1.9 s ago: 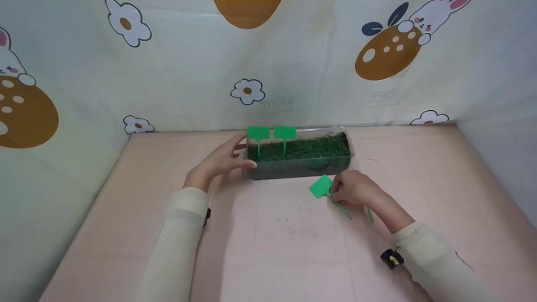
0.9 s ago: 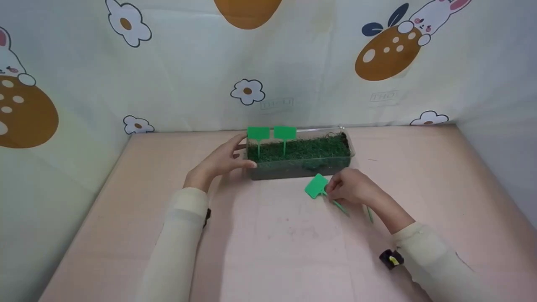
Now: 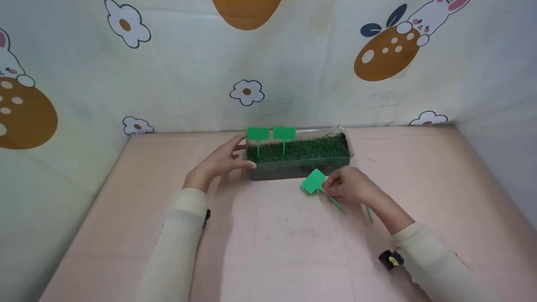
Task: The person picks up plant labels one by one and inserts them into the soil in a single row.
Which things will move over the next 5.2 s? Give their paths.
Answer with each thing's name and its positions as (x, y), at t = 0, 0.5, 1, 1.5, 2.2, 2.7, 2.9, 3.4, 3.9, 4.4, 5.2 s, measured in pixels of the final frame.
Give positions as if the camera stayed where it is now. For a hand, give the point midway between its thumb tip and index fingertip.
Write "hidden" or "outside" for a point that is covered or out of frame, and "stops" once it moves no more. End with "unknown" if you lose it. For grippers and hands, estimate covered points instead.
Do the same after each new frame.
green T-shaped plant label: (320, 187) (320, 183) (320, 179) (317, 174) (316, 169) (315, 164) (315, 162) (314, 155) (315, 149) (315, 142) (315, 133)
right hand: (322, 195) (321, 191) (321, 188) (320, 184) (318, 179) (318, 175) (317, 172) (316, 165) (316, 161) (315, 154) (313, 145)

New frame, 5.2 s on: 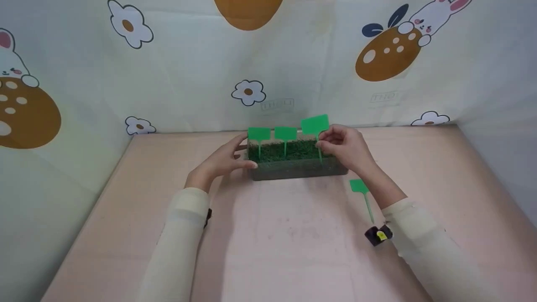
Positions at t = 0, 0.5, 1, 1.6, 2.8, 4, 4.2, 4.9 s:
right hand: (314, 145) (312, 140) (311, 139) (311, 138) stops

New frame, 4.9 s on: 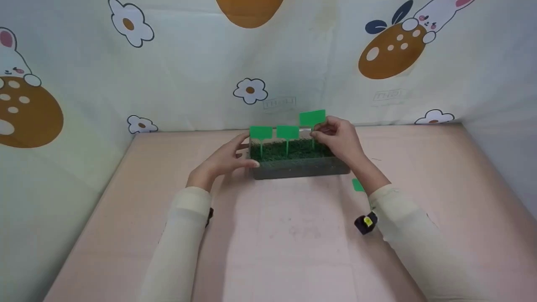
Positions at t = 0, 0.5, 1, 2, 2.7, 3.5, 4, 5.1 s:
green T-shaped plant label: (313, 126) (313, 126) (312, 128) (314, 131) (313, 133) stops
right hand: (309, 134) (309, 135) (309, 136) (308, 138) (309, 140) (311, 142) stops

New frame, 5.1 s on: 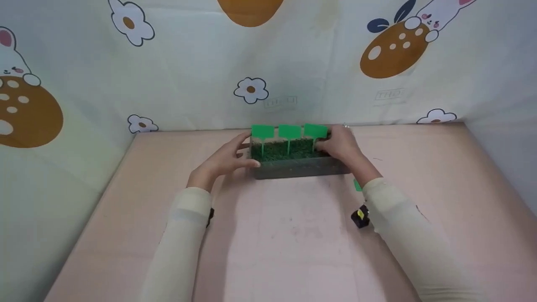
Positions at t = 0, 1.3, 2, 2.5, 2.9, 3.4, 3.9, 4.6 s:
right hand: (314, 146) (321, 143) (322, 141) (325, 139) (326, 138) (328, 137) (333, 137) (339, 140)

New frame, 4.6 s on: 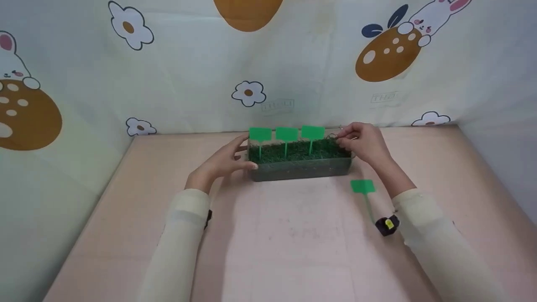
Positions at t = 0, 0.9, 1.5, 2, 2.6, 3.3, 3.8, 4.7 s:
right hand: (336, 142) (343, 147) (347, 150) (351, 153) (354, 155) (359, 160) (361, 163) (366, 171)

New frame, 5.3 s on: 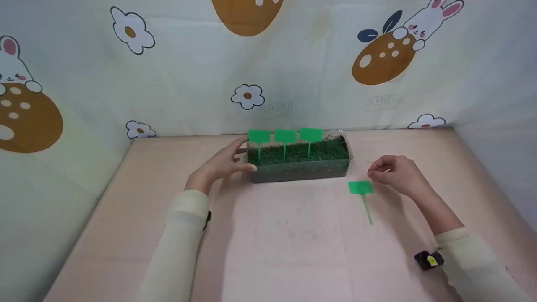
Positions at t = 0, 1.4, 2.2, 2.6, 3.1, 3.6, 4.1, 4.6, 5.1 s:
right hand: (367, 176) (368, 185) (370, 189) (369, 195) (367, 202) (366, 205) (364, 209) stops

